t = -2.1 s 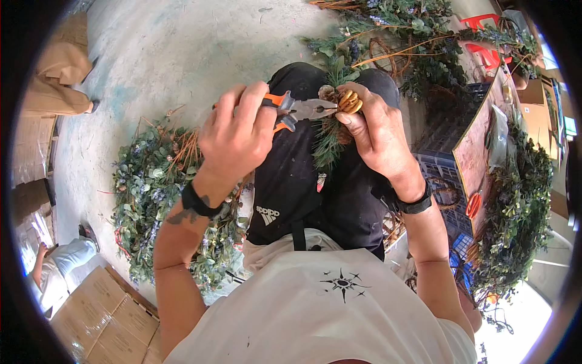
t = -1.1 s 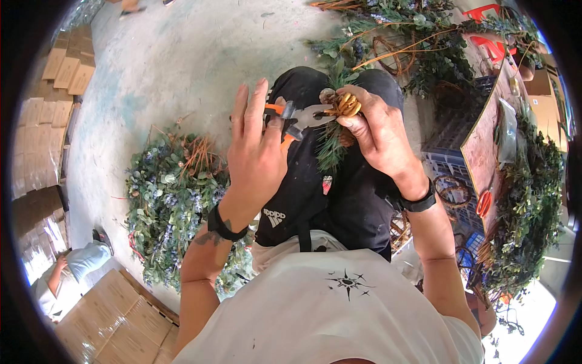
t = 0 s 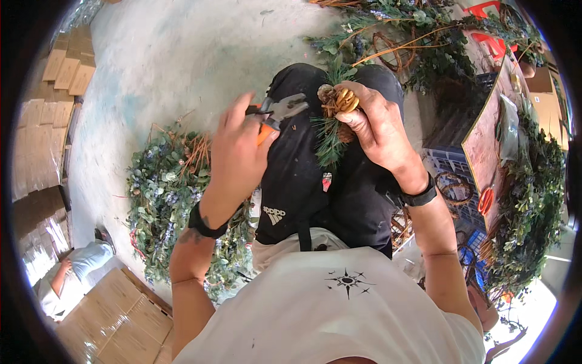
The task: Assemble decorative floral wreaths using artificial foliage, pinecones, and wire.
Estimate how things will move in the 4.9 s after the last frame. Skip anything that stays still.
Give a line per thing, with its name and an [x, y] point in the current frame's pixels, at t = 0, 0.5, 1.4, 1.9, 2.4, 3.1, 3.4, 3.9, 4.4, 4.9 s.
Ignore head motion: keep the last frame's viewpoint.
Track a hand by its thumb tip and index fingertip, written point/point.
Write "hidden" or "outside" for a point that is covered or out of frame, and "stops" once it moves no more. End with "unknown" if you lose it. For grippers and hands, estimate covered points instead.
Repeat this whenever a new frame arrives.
orange-handled pliers: [270, 116] [284, 115] [287, 131] [285, 119] [290, 120] [286, 122] [273, 107] [288, 89] [286, 131] [306, 132]
left hand: [271, 133]/[260, 118] [265, 122]/[266, 116] [284, 139]/[264, 147] [289, 137]/[276, 122] [285, 128]/[275, 119] [276, 126]/[264, 124] [268, 127]/[247, 139] [320, 111]/[317, 110] [308, 143]/[315, 143] [326, 147]/[326, 151]
right hand: [337, 117]/[340, 85] [337, 118]/[340, 87] [337, 118]/[339, 86] [338, 118]/[341, 86] [338, 119]/[343, 85] [336, 119]/[335, 87] [336, 118]/[334, 87] [336, 120]/[331, 88] [335, 117]/[333, 87] [328, 117]/[327, 89]

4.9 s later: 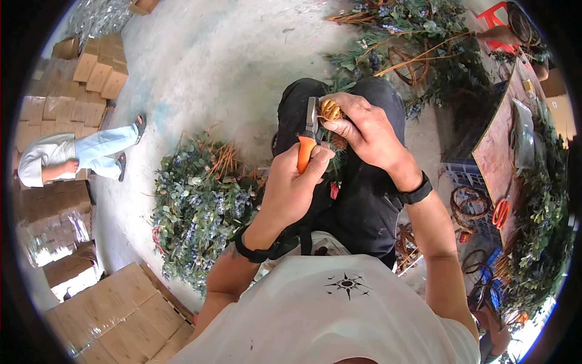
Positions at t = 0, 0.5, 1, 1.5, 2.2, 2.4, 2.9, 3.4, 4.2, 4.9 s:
orange-handled pliers: [309, 138] [304, 140] [304, 140] [304, 139] [306, 139] [303, 143] [314, 152] [317, 152] [322, 153] [322, 161]
left hand: [324, 151]/[329, 157] [323, 156]/[323, 163] [323, 162]/[321, 165] [324, 160]/[314, 162] [323, 154]/[321, 155] [309, 146]/[300, 143] [324, 167]/[320, 157] [329, 163]/[323, 154] [334, 164]/[326, 156] [334, 173]/[336, 172]

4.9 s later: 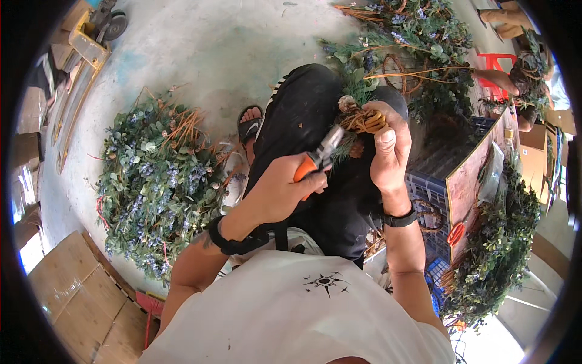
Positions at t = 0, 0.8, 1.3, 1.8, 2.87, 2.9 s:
orange-handled pliers: [315, 159] [326, 148] [327, 150] [337, 146] [390, 135] [399, 140]
left hand: [327, 176]/[326, 173] [339, 160]/[331, 163] [341, 163]/[334, 164] [349, 159]/[344, 161] [357, 127]/[364, 110] [360, 129]/[366, 112]
right hand: [380, 133]/[369, 107] [383, 139]/[372, 105] [381, 138]/[371, 108] [378, 130]/[371, 104] [394, 160]/[401, 105] [398, 159]/[406, 104]

